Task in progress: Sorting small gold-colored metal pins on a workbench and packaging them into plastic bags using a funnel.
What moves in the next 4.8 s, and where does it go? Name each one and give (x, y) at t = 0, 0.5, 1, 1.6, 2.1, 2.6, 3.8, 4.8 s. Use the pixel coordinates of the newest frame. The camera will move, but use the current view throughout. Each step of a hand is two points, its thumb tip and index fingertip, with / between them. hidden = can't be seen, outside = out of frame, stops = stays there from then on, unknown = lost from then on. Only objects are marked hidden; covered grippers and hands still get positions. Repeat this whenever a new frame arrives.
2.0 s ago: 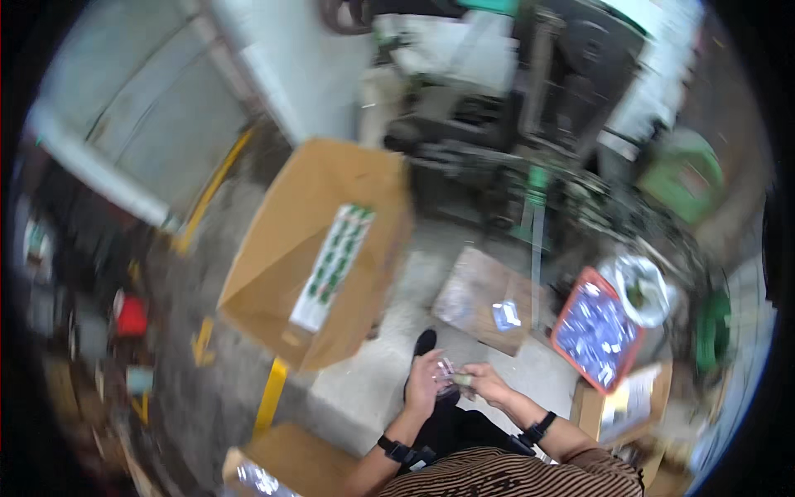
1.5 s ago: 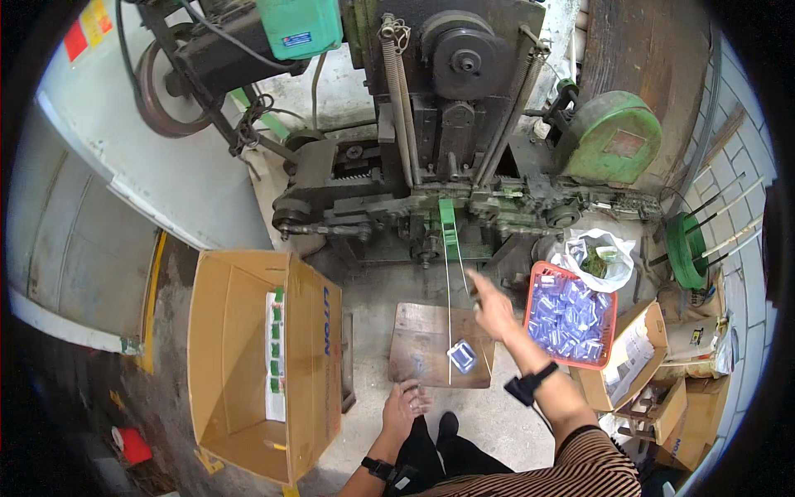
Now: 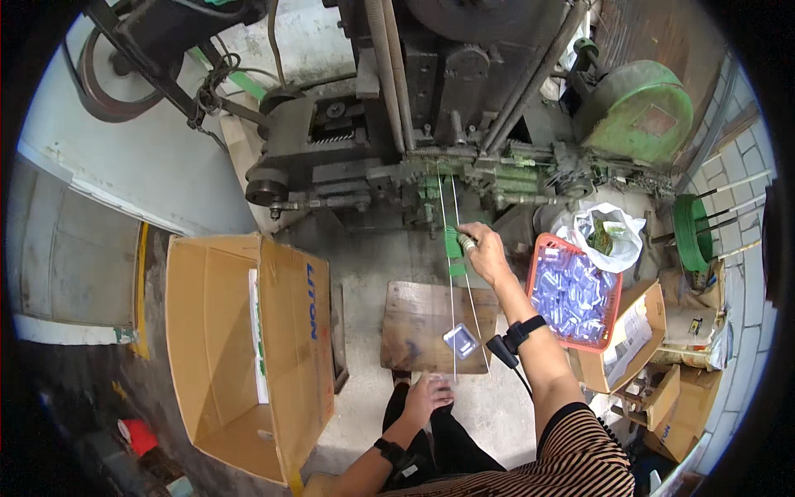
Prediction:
clear plastic blister tray: (441, 389) (471, 383) (479, 389) (424, 399) (382, 388) (368, 387) (382, 389) (413, 465)
bunch of green clips: (455, 251) (475, 362) (478, 386) (423, 395) (382, 384) (369, 383) (382, 388) (414, 463)
left hand: (423, 370)/(443, 376) (454, 352)/(474, 355) (473, 361)/(481, 364) (407, 375)/(424, 373) (368, 370)/(376, 361) (387, 382)/(366, 361) (365, 373)/(381, 366) (403, 431)/(414, 424)
right hand: (465, 239)/(460, 227) (487, 352)/(478, 342) (515, 356)/(509, 344) (476, 332)/(477, 332) (475, 331)/(476, 326) (481, 328)/(481, 318) (466, 278)/(465, 271) (424, 445)/(418, 437)

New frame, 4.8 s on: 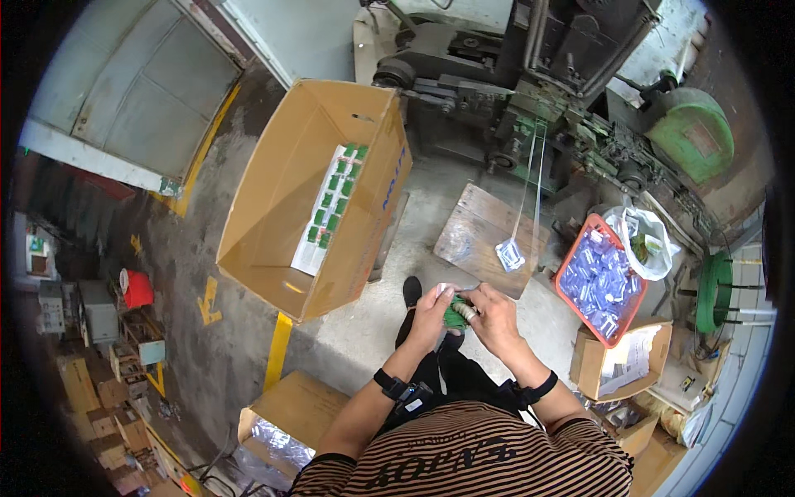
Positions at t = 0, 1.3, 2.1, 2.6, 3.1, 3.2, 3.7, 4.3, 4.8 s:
clear plastic blister tray: (456, 312) (338, 267) (331, 252) stops
bunch of green clips: (456, 313) (335, 264) (326, 247) stops
left hand: (449, 290)/(459, 291) (348, 283)/(349, 280) (367, 248)/(369, 244) (379, 244)/(382, 241) (382, 246)/(385, 241) (380, 245)/(384, 240) (379, 246)/(382, 243) (379, 244)/(382, 239) (352, 247)/(353, 244)
right hand: (464, 307)/(464, 294) (533, 394)/(535, 388) (538, 399)/(541, 393) (536, 392)/(539, 387) (532, 390)/(535, 386) (530, 391)/(533, 388) (520, 397)/(523, 395) (514, 401)/(516, 400) (510, 411)/(511, 410)

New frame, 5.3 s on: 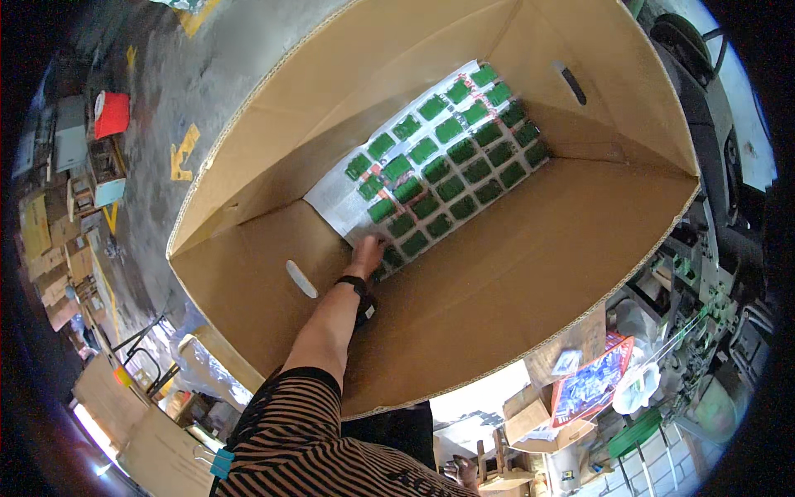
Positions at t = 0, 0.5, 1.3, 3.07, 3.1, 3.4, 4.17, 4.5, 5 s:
left hand: (384, 244)/(386, 240) (369, 233)/(369, 231) (536, 374)/(546, 359) (505, 481)/(504, 478) (502, 484)/(501, 482) outside outside outside outside
right hand: (456, 459)/(453, 456) (469, 455)/(450, 451) (405, 444)/(403, 441) outside outside outside outside outside outside

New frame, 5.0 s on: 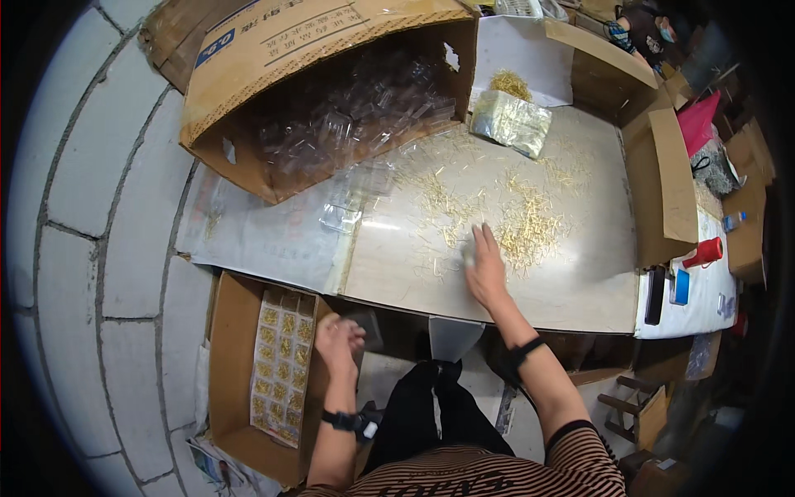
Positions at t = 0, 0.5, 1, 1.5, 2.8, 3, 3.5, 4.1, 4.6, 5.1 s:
clear plastic blister tray: (363, 331) (411, 355) (430, 368) (444, 363) (435, 373) (431, 383) (424, 394) (424, 394) (421, 378) (428, 370)
bunch of gold pins: hidden (463, 225) (470, 273) (459, 297) (435, 370) (431, 379) (424, 389) (424, 389) (422, 374) (429, 366)
left hand: (345, 324)/(339, 316) (402, 352)/(405, 344) (421, 355)/(430, 352) (437, 339)/(453, 342) (429, 348)/(442, 353) (427, 361)/(438, 363) (418, 365)/(435, 368) (418, 371)/(431, 372) (413, 360)/(422, 359) (417, 351)/(428, 355)
right hand: (466, 253)/(476, 228) (454, 265)/(467, 236) (471, 296)/(487, 272) (460, 337)/(469, 316) (447, 383)/(443, 371) (442, 393)/(439, 377) (435, 397)/(427, 385) (432, 381)/(429, 372) (441, 364)/(439, 355) (448, 259)/(450, 238)

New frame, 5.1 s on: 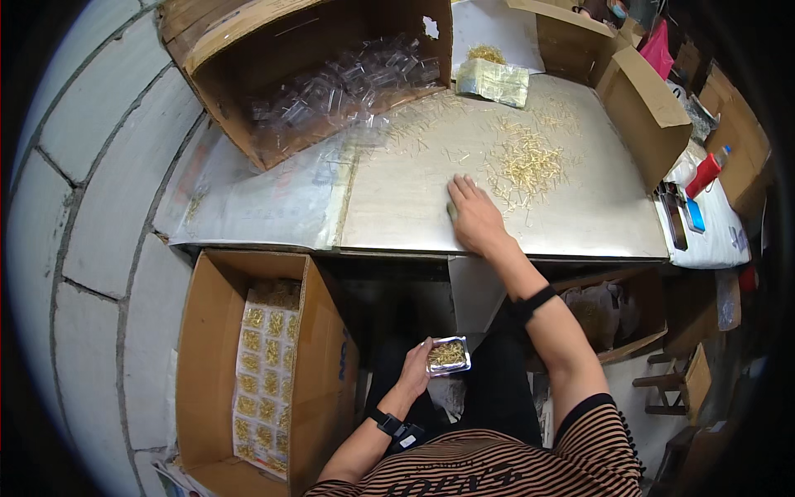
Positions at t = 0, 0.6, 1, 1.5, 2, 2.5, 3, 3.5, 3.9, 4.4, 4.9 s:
clear plastic blister tray: (447, 357) (466, 344) (466, 345) (450, 368) (450, 366) (445, 367) (433, 352) (416, 355) (423, 361) (402, 357) (414, 357)
bunch of gold pins: (447, 355) (466, 341) (464, 341) (448, 368) (449, 366) (444, 367) (433, 352) (416, 355) (423, 361) (402, 357) (414, 356)
left hand: (429, 339)/(444, 342) (450, 319)/(465, 323) (447, 318)/(466, 323) (442, 337)/(459, 344) (440, 342)/(453, 340) (438, 349)/(443, 343) (408, 336)/(431, 334) (396, 343)/(413, 338) (410, 343)/(420, 341) (380, 349)/(397, 343) (415, 358)/(411, 345)
right hand: (451, 204)/(449, 183) (457, 244)/(456, 217) (523, 336)/(511, 318) (467, 373)/(456, 347) (465, 374)/(458, 350) (462, 370)/(457, 346) (498, 366)/(491, 348) (498, 360)/(484, 343) (437, 378)/(420, 356) (486, 343)/(476, 325) (488, 223)/(491, 201)

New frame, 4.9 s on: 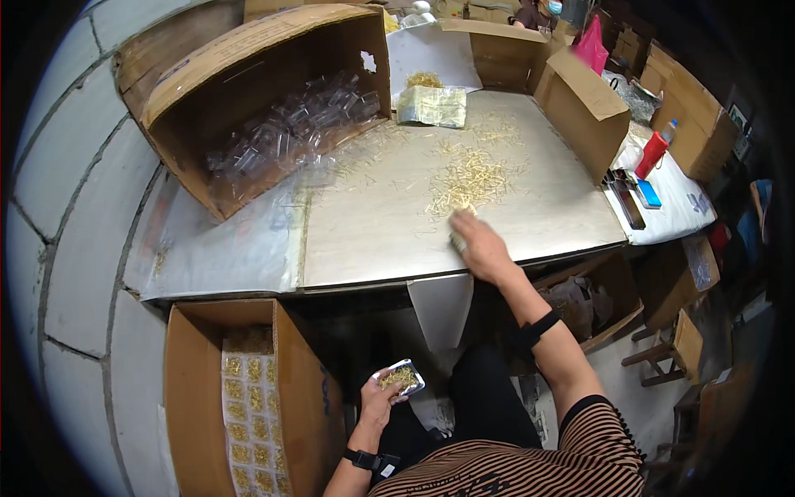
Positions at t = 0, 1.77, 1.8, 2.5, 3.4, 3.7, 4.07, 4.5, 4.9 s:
clear plastic blister tray: (399, 380) (423, 379) (421, 381) (448, 372) (419, 290) (425, 305) (354, 264) (253, 255) (245, 264)
bunch of gold pins: (399, 379) (421, 381) (419, 384) (443, 374) (419, 290) (424, 305) (353, 265) (254, 254) (245, 264)
clear plastic blister tray: hidden hidden hidden hidden hidden hidden hidden (298, 210) (251, 205)
left hand: (400, 381)/(394, 369) (413, 362)/(427, 359) (411, 363)/(424, 359) (431, 351)/(445, 355) (402, 264)/(415, 275) (408, 276)/(421, 283) (327, 246)/(338, 252) (233, 233)/(231, 238) (286, 211)/(276, 215)
right hand: (450, 242)/(451, 220) (431, 394)/(424, 377) (431, 394)/(424, 377) (472, 386)/(468, 376) (472, 281)/(474, 258) (434, 282)/(430, 275) (453, 246)/(449, 232) (484, 203)/(473, 188) (490, 216)/(479, 204)

